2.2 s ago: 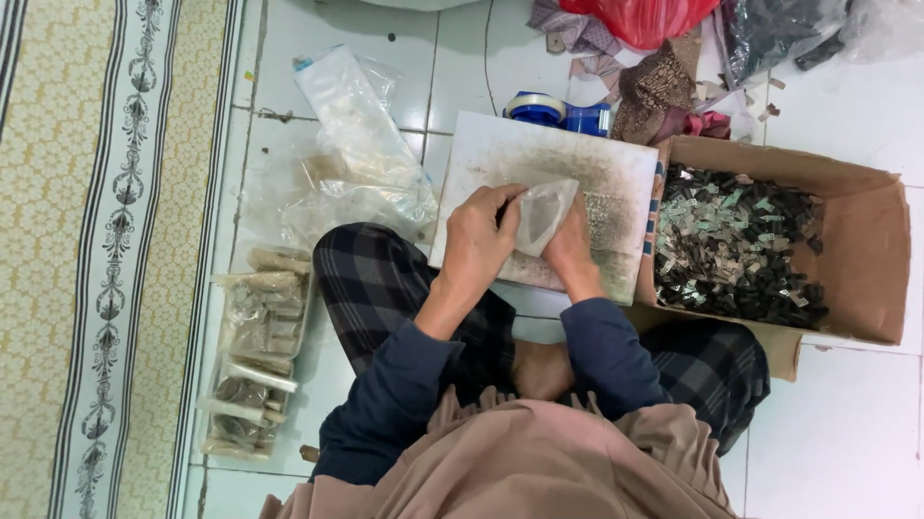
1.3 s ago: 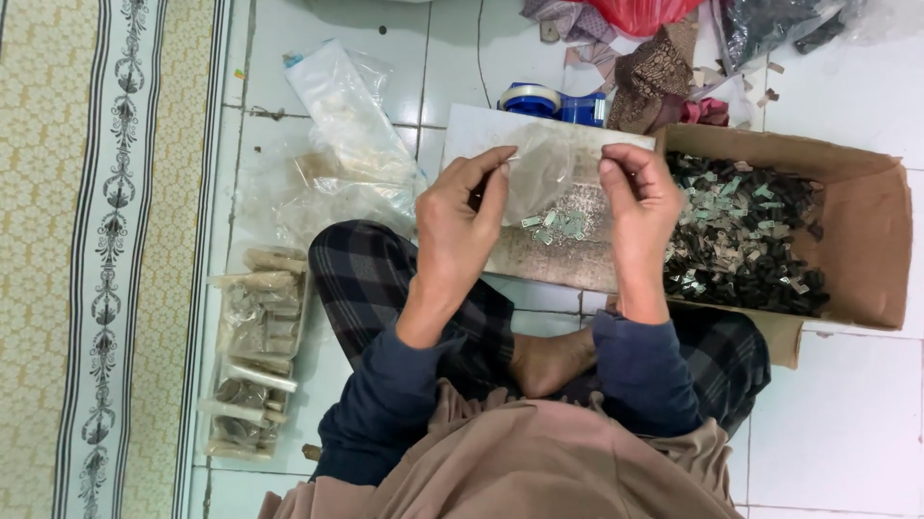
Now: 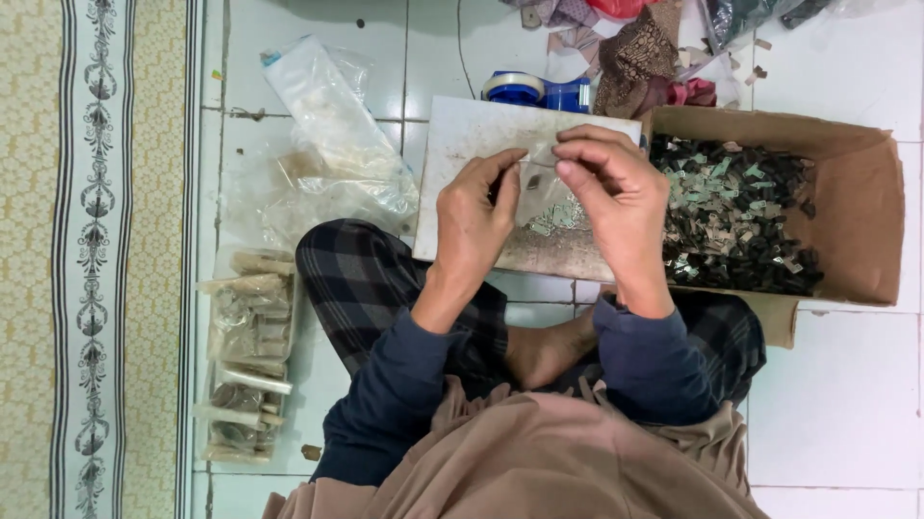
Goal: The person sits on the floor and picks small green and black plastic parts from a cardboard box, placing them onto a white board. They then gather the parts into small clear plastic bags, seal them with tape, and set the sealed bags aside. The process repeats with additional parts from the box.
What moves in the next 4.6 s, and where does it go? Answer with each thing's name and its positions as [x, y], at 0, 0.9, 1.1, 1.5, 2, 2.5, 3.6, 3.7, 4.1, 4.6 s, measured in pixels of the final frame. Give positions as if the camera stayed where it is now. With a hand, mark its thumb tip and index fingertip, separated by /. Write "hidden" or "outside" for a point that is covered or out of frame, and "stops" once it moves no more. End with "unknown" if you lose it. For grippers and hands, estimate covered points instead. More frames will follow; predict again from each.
small clear plastic bag: [539, 180] [545, 185] [557, 186] [551, 178] [548, 187] [569, 187] [548, 192] [548, 187] [547, 182] [505, 170]
left hand: [512, 166]/[522, 150] [509, 174]/[519, 157] [523, 176]/[534, 160] [516, 174]/[526, 158] [510, 179]/[522, 165] [539, 182]/[549, 168] [514, 184]/[525, 168] [520, 182]/[530, 166] [515, 175]/[527, 160] [470, 166]/[480, 145]
right hand: [558, 160]/[560, 147] [555, 221]/[567, 215] [580, 206]/[593, 198] [597, 163]/[604, 145] [554, 224]/[561, 217] [606, 182]/[614, 178] [573, 231]/[575, 224] [580, 220]/[583, 210] [573, 167]/[571, 149] [539, 227]/[543, 212]

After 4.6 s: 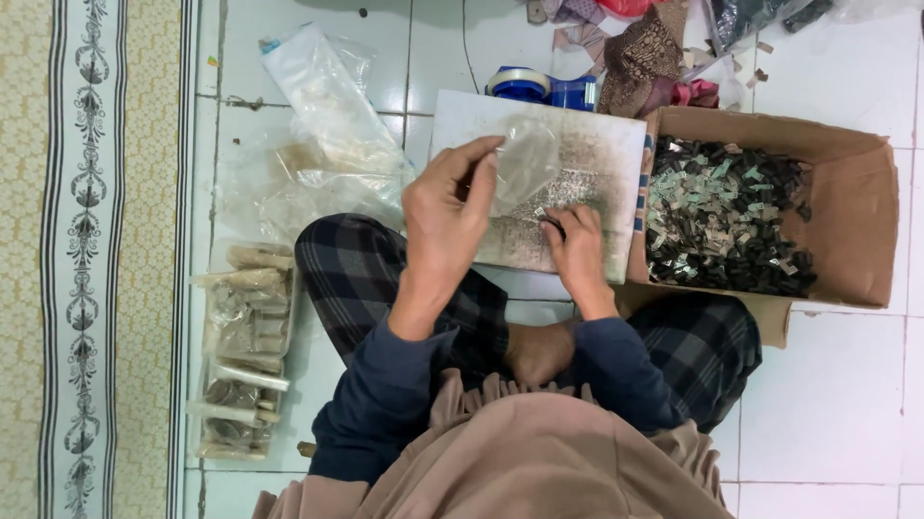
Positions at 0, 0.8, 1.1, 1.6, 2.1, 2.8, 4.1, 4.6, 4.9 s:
small clear plastic bag: [524, 164] [581, 199] [562, 178] [547, 180] [536, 163] [567, 180] [572, 187] [561, 256] [553, 267]
left hand: [488, 159]/[499, 138] [551, 186]/[561, 172] [524, 168]/[537, 151] [509, 167]/[521, 151] [491, 157]/[505, 133] [524, 166]/[539, 149] [539, 178]/[552, 162] [488, 191]/[497, 173] [498, 249]/[507, 208]
right hand: [544, 223]/[548, 208] [620, 184]/[625, 172] [612, 173]/[616, 157] [556, 217]/[562, 214] [538, 211]/[546, 208] [617, 160]/[615, 138] [634, 168]/[639, 139] [581, 265]/[613, 205] [568, 280]/[564, 253]

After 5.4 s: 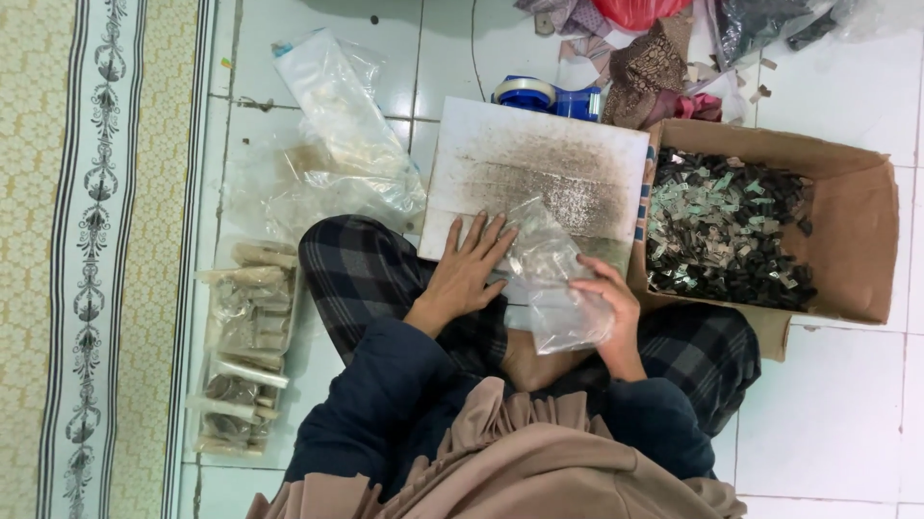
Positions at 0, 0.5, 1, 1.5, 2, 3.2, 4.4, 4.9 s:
small clear plastic bag: [557, 277] [631, 240] [613, 202] [604, 196] [661, 120] [563, 192] [567, 186] [563, 181]
left hand: [507, 281]/[518, 229] [534, 236]/[540, 227] [530, 226]/[531, 204] [517, 215]/[525, 212] [510, 217]/[521, 213] [531, 225]/[539, 212] [542, 193]/[547, 184] [544, 209]/[544, 200]
right hand: [568, 297]/[569, 287] [635, 237]/[652, 221] [620, 213]/[624, 203] [607, 198]/[611, 183] [651, 133]/[642, 115] [569, 221]/[590, 211] [574, 202]/[585, 196] [569, 209]/[574, 197]

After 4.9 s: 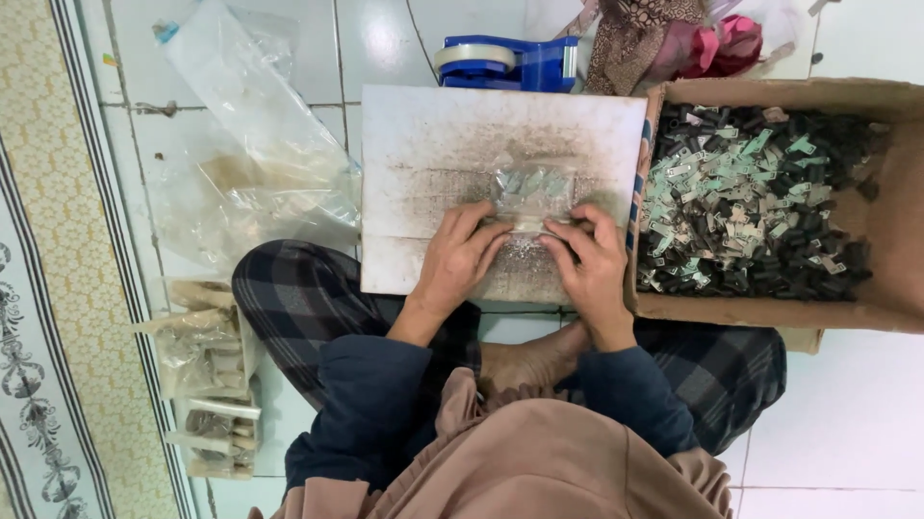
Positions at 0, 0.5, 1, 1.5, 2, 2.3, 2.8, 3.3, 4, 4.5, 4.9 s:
small clear plastic bag: [533, 199] [532, 197] [533, 198] [530, 202] [529, 200] [527, 200] [524, 196] [529, 197] [532, 196] [566, 177] [493, 215]
left hand: [510, 237]/[509, 224] [503, 214]/[517, 211] [509, 225]/[516, 214] [509, 230]/[513, 211] [510, 231]/[518, 208] [510, 230]/[518, 208] [511, 225]/[519, 206] [513, 231]/[521, 210] [517, 239]/[519, 215] [532, 234]/[527, 222] [447, 273]/[446, 259]
right hand: [542, 236]/[547, 220] [558, 212]/[556, 206] [598, 91]/[593, 85] [543, 49]/[543, 45] [544, 52]/[550, 49] [556, 42]/[556, 41] [600, 57]/[599, 24] [601, 61]/[602, 34] [561, 223]/[535, 164] [559, 218]/[576, 156] [508, 251]/[515, 241]

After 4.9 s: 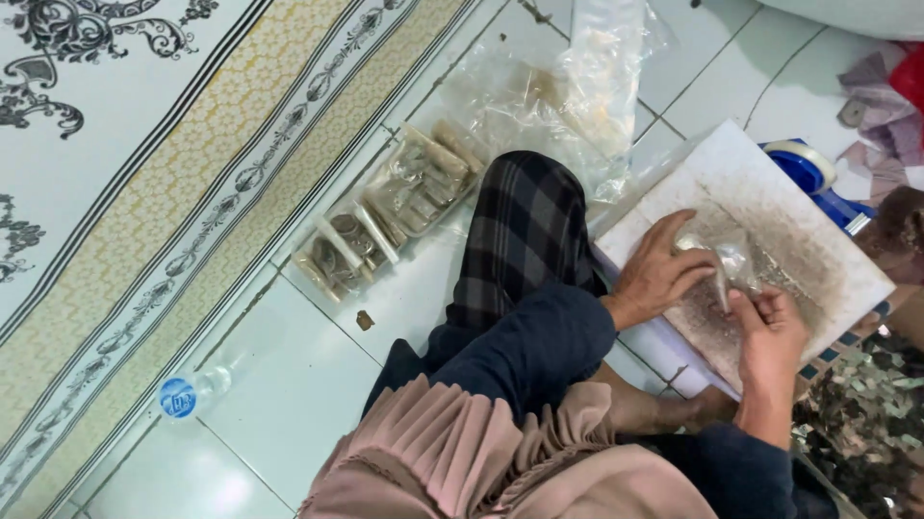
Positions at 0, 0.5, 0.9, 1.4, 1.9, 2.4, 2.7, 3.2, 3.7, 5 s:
small clear plastic bag: [720, 262] [430, 176] [425, 166] stops
brown patterned cloth: [898, 231] [898, 231] [898, 231] [898, 231] [902, 224] outside [862, 378] [847, 371] [831, 359] [721, 345]
left hand: [708, 268]/[713, 259] [417, 178]/[402, 155] [547, 168]/[559, 148] [749, 239]/[772, 235] [749, 224]/[771, 227] [752, 230]/[769, 232] [833, 303]/[824, 276] [909, 409]/[921, 360] [848, 428]/[868, 384] [762, 321]/[749, 331]
right hand: [733, 293]/[745, 290] [468, 215]/[473, 191] [601, 214]/[600, 198] [900, 268]/[907, 261] [854, 231]/[874, 240] outside [923, 473]/outside [864, 451]/[882, 412] [864, 427]/[838, 366] [770, 345]/[832, 336]

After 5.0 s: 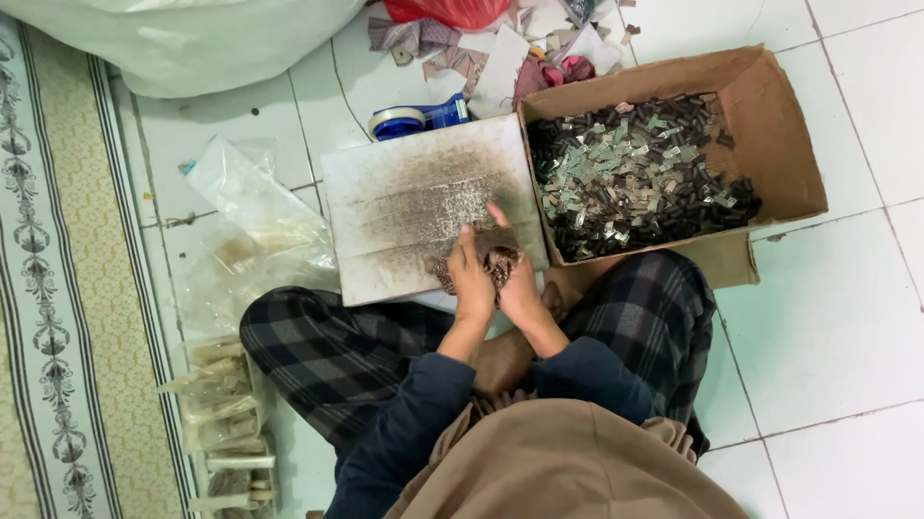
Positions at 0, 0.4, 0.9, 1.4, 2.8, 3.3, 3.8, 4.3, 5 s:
brown patterned cloth: [485, 262] [478, 241] [486, 254] [468, 202] [479, 69] stops
small green plastic parts: hidden hidden hidden hidden hidden [589, 198] [591, 193] [591, 194] [556, 213]
left hand: [468, 232]/[485, 237] [458, 214]/[462, 209] [483, 250]/[461, 212] [448, 144]/[440, 142] [577, 205]/[590, 191] [598, 211]/[600, 202] [584, 196]/[585, 182] [587, 196]/[585, 184] [552, 170]/[565, 171]
right hand: [476, 245]/[491, 200] [486, 239]/[480, 211] [502, 230]/[481, 223] [540, 223]/[531, 199] [660, 181]/[660, 169] [641, 191]/[641, 178] [596, 204]/[599, 187] [606, 198]/[606, 185] [582, 221]/[582, 216]

